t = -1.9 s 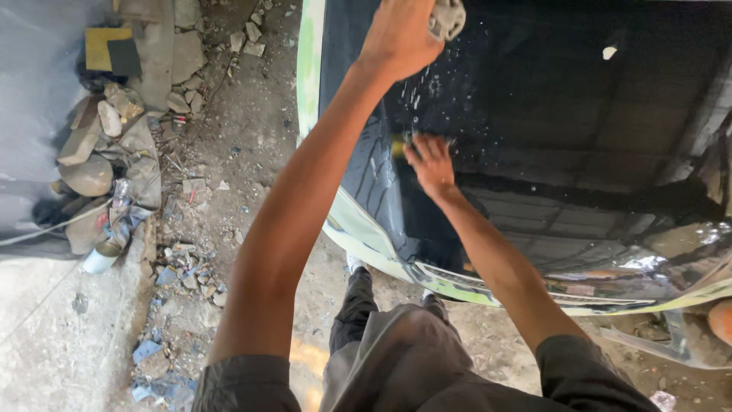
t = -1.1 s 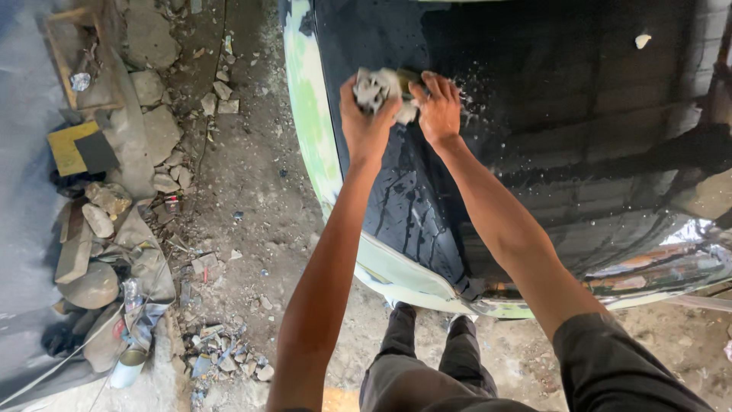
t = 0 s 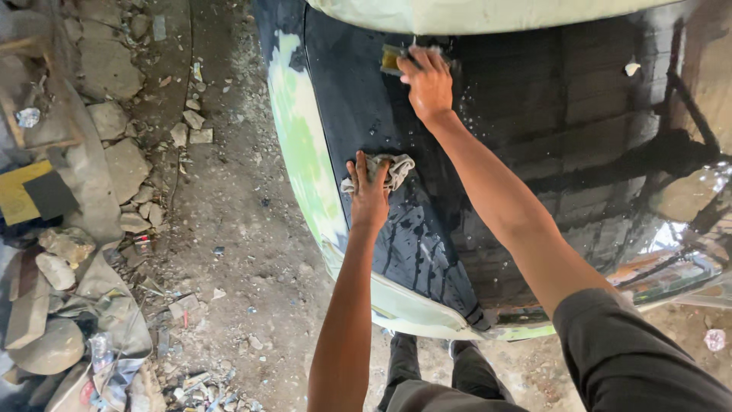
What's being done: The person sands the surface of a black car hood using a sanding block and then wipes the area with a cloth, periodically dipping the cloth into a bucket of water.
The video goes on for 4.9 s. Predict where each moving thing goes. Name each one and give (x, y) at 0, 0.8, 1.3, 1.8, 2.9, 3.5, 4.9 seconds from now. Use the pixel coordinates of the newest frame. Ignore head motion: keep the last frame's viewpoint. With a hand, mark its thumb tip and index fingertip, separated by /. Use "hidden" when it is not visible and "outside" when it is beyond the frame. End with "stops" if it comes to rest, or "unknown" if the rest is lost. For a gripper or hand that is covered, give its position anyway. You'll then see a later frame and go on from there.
grey cloth rag: (380, 173) (376, 178) (375, 177) (372, 178) (373, 178) (366, 183) (342, 216)
yellow sanding block with sandpaper: (412, 61) (432, 145) (445, 121) (400, 113) (335, 54) (415, 161) (378, 203)
left hand: (384, 190)/(387, 162) (378, 198)/(383, 165) (374, 193)/(380, 163) (374, 193)/(380, 163) (372, 195)/(379, 164) (388, 203)/(372, 170) (364, 216)/(327, 205)
right hand: (412, 84)/(403, 68) (430, 155)/(420, 144) (452, 135)/(437, 123) (410, 133)/(392, 116) (333, 63)/(322, 52) (423, 183)/(409, 167) (376, 221)/(361, 210)

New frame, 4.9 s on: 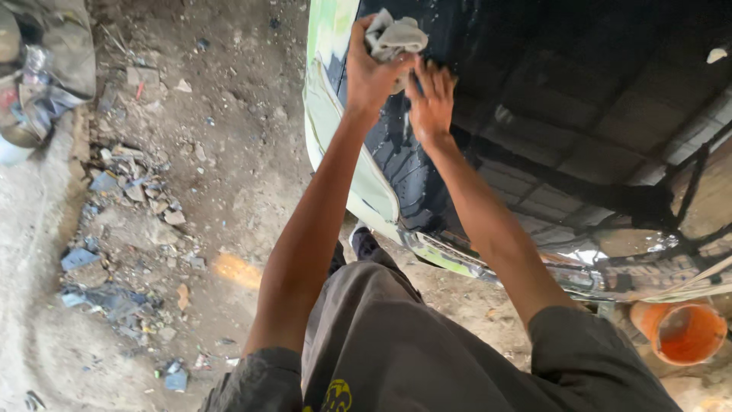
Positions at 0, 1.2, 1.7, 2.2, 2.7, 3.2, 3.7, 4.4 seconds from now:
grey cloth rag: (395, 40) (186, 167) (418, 91) (473, 105) (433, 179) (466, 82) (455, 132) (439, 136)
yellow sanding block with sandpaper: (428, 80) (421, 135) (468, 140) (471, 200) (441, 235) (496, 152) (458, 221) (428, 205)
left hand: (417, 55)/(387, 18) (158, 151)/(177, 142) (431, 104)/(419, 73) (456, 142)/(484, 96) (431, 190)/(444, 189) (454, 100)/(466, 79) (440, 140)/(460, 133) (425, 148)/(442, 144)
right hand: (414, 100)/(408, 74) (415, 152)/(410, 133) (458, 147)/(461, 134) (458, 208)/(469, 199) (429, 236)/(440, 232) (478, 164)/(494, 146) (446, 210)/(451, 218) (415, 208)/(424, 210)

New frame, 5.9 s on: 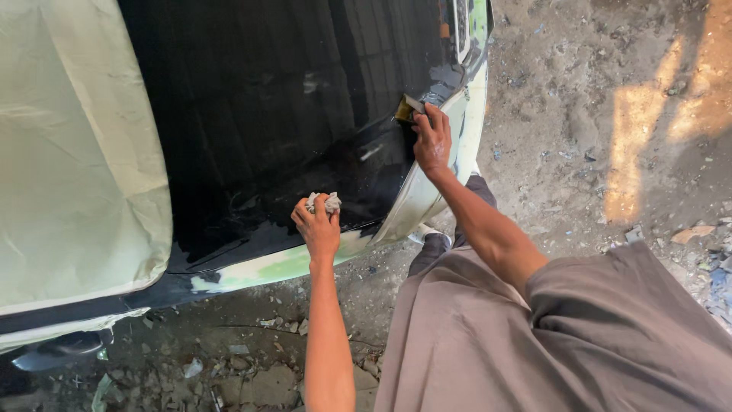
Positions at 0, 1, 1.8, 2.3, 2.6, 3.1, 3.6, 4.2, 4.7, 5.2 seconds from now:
grey cloth rag: (324, 204) (327, 204) (304, 211) (226, 225) (202, 234) (197, 278) (226, 271) (315, 260) stops
yellow sanding block with sandpaper: (416, 114) (417, 87) (352, 66) (262, 192) (332, 222) (313, 230) (292, 246) (207, 278) (216, 280) (201, 285)
left hand: (338, 211)/(325, 197) (343, 207)/(330, 195) (315, 207)/(304, 208) (230, 221)/(222, 226) (205, 228)/(189, 237) (211, 262)/(190, 279) (237, 262)/(216, 272) (331, 250)/(315, 261) (333, 243)/(317, 259) (332, 244)/(317, 261)
right hand: (419, 129)/(417, 118) (422, 98)/(422, 85) (354, 79)/(348, 71) (277, 209)/(270, 212) (338, 215)/(326, 230) (331, 223)/(316, 237) (308, 240)/(295, 254) (221, 271)/(213, 282) (233, 273)/(220, 285) (217, 278)/(209, 287)

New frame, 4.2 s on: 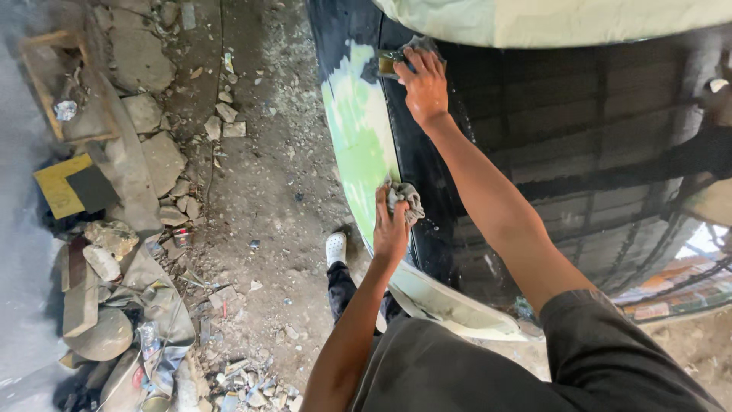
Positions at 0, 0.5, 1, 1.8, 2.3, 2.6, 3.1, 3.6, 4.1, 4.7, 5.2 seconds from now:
grey cloth rag: (403, 203) (406, 205) (405, 206) (400, 181) (411, 138) (411, 139) (420, 135) (417, 138) (416, 139) (413, 141) (409, 146)
yellow sanding block with sandpaper: (406, 64) (396, 71) (394, 48) (433, 160) (473, 183) (450, 81) (406, 36) (493, 170) (463, 115) (494, 56) (444, 105)
left hand: (410, 222)/(406, 206) (416, 224)/(407, 209) (418, 225)/(407, 210) (401, 190)/(399, 171) (415, 159)/(418, 134) (419, 167)/(418, 137) (420, 173)/(425, 137) (418, 173)/(422, 139) (420, 175)/(422, 140) (418, 176)/(419, 142) (414, 168)/(414, 144)
right hand: (408, 83)/(399, 70) (398, 94)/(389, 75) (396, 71)/(388, 58) (433, 168)/(426, 153) (469, 191)/(470, 178) (447, 99)/(442, 81) (402, 55)/(398, 44) (488, 187)/(488, 170) (463, 137)/(458, 116) (488, 70)/(487, 52) (443, 120)/(436, 101)

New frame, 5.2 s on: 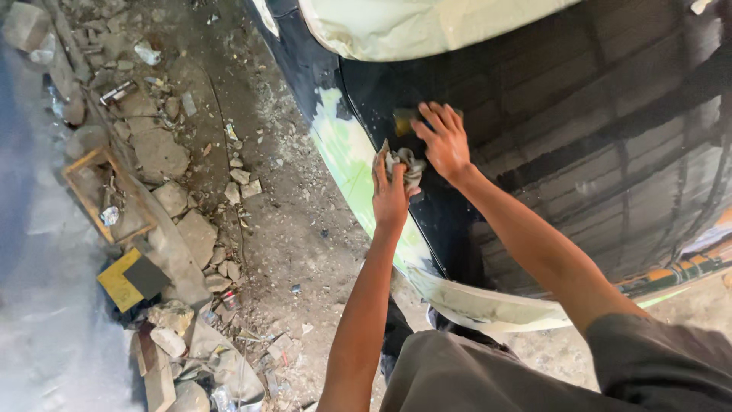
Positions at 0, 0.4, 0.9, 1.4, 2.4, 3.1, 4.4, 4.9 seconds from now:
grey cloth rag: (403, 169) (387, 177) (397, 177) (425, 182) (441, 185) (438, 183) (487, 223) (481, 230)
yellow sanding block with sandpaper: (423, 121) (453, 182) (470, 213) (488, 253) (513, 279) (545, 289) (583, 217) (491, 120)
left hand: (414, 188)/(406, 167) (396, 185)/(384, 178) (408, 184)/(395, 177) (430, 201)/(427, 181) (443, 201)/(444, 177) (442, 202)/(442, 178) (494, 243)/(491, 233) (493, 251)/(489, 239)
right hand: (427, 135)/(414, 120) (461, 202)/(444, 182) (476, 231)/(463, 216) (494, 268)/(485, 253) (512, 291)/(503, 283) (555, 303)/(549, 294) (590, 229)/(574, 219) (493, 136)/(480, 129)

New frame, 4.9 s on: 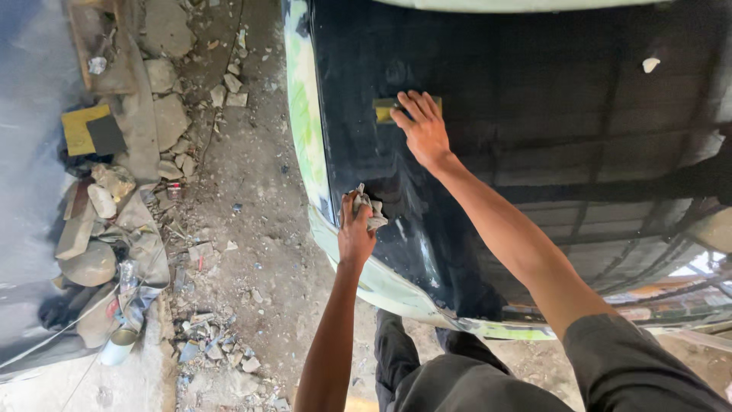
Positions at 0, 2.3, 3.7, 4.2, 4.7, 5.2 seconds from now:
grey cloth rag: (367, 211) outside (342, 98) stops
yellow sanding block with sandpaper: (407, 110) (433, 41) (426, 94) (454, 78) (471, 60) (447, 47)
left hand: (372, 235)/(368, 220) (414, 3)/outside (351, 111)/(355, 72) stops
right hand: (406, 127)/(394, 114) (412, 56)/(405, 40) (426, 113)/(414, 88) (454, 101)/(445, 74) (470, 87)/(461, 62) (443, 72)/(437, 52)

